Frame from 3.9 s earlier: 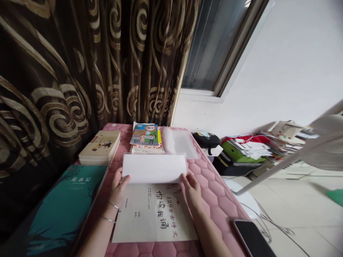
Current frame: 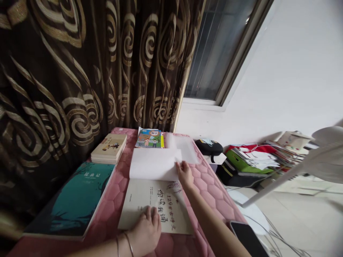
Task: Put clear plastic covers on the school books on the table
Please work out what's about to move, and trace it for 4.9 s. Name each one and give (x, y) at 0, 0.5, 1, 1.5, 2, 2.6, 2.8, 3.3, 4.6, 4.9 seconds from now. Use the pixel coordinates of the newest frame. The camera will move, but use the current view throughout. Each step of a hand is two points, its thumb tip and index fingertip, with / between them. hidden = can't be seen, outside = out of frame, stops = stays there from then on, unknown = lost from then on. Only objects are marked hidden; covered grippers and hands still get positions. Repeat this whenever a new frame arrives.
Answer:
green and cream poetry book with clear plastic cover: (155, 191) (155, 200) (154, 210) (154, 212) (154, 214) (154, 213) (154, 212) (155, 211) (153, 210) (157, 210)

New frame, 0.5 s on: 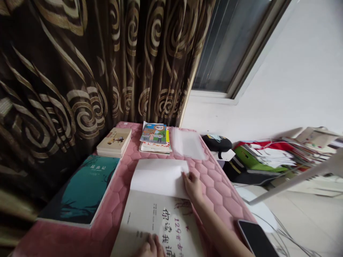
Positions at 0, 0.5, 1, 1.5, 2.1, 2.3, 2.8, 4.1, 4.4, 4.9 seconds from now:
green and cream poetry book with clear plastic cover: (159, 195) (158, 204) (159, 206) (158, 208) (158, 206) (159, 206) (159, 205) (157, 203) (161, 203) (158, 203)

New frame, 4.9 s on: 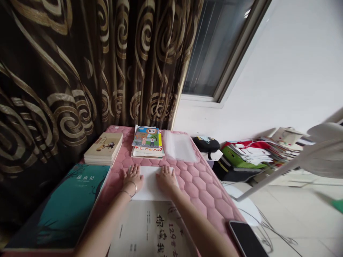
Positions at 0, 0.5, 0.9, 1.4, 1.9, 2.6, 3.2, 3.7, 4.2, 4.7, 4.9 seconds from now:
left hand: (141, 175)/(139, 167) (141, 174)/(139, 166) (136, 190)/(132, 181) (135, 191)/(132, 182) (134, 191)/(133, 183) (135, 190)/(132, 182) (134, 189)/(132, 181) (178, 192)/(174, 183) stops
right hand: (157, 174)/(162, 166) (163, 175)/(168, 167) (159, 175)/(162, 168) (129, 166)/(136, 163) (129, 172)/(137, 164) (128, 171)/(135, 168) (157, 187)/(156, 178) (176, 180)/(175, 182) (173, 166)/(177, 168) (173, 168)/(178, 168) (174, 170)/(178, 170)

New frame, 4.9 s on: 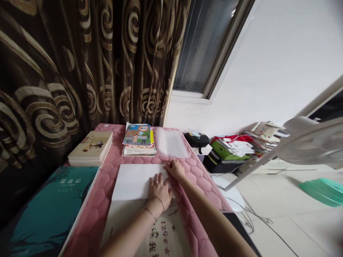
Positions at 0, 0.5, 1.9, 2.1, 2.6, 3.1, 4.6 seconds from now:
green and cream poetry book with clear plastic cover: (143, 210) (142, 209) (142, 210) (143, 210) (146, 210) (144, 211) (157, 203)
left hand: (171, 189)/(168, 178) (171, 189)/(168, 179) (134, 174)/(130, 164) (128, 173)/(125, 165) (146, 178)/(145, 167) (129, 175)/(126, 167) (122, 181)/(119, 182)
right hand: (166, 167)/(170, 166) (166, 162)/(169, 163) (153, 170)/(159, 164) (157, 171)/(163, 164) (156, 172)/(162, 164) (159, 177)/(162, 169) unknown

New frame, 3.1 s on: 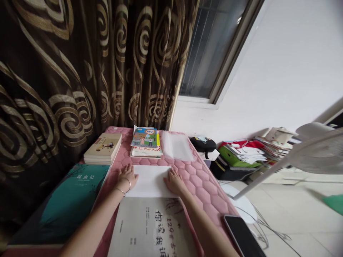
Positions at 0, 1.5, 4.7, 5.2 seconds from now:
green and cream poetry book with clear plastic cover: (151, 209) (163, 202) (165, 190) (168, 192)
left hand: (137, 174)/(134, 167) (131, 179)/(128, 180) (166, 173)/(162, 163) (175, 178)/(168, 166)

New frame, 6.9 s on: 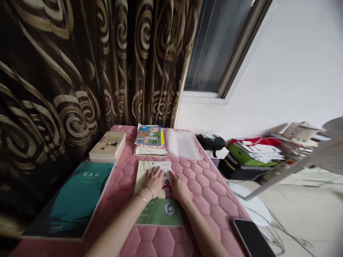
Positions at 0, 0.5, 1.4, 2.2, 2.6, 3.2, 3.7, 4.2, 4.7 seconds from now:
left hand: (160, 179)/(163, 170) (152, 168)/(149, 159) (155, 203)/(157, 187) (132, 196)/(138, 192) (135, 193)/(141, 187) (134, 196)/(141, 186) (133, 197)/(142, 184) (153, 190)/(157, 178) (149, 168)/(147, 159)
right hand: (172, 178)/(169, 172) (173, 179)/(169, 172) (162, 171)/(163, 163) (167, 207)/(167, 190) (170, 198)/(169, 186) (174, 186)/(175, 187) (174, 188)/(171, 181) stops

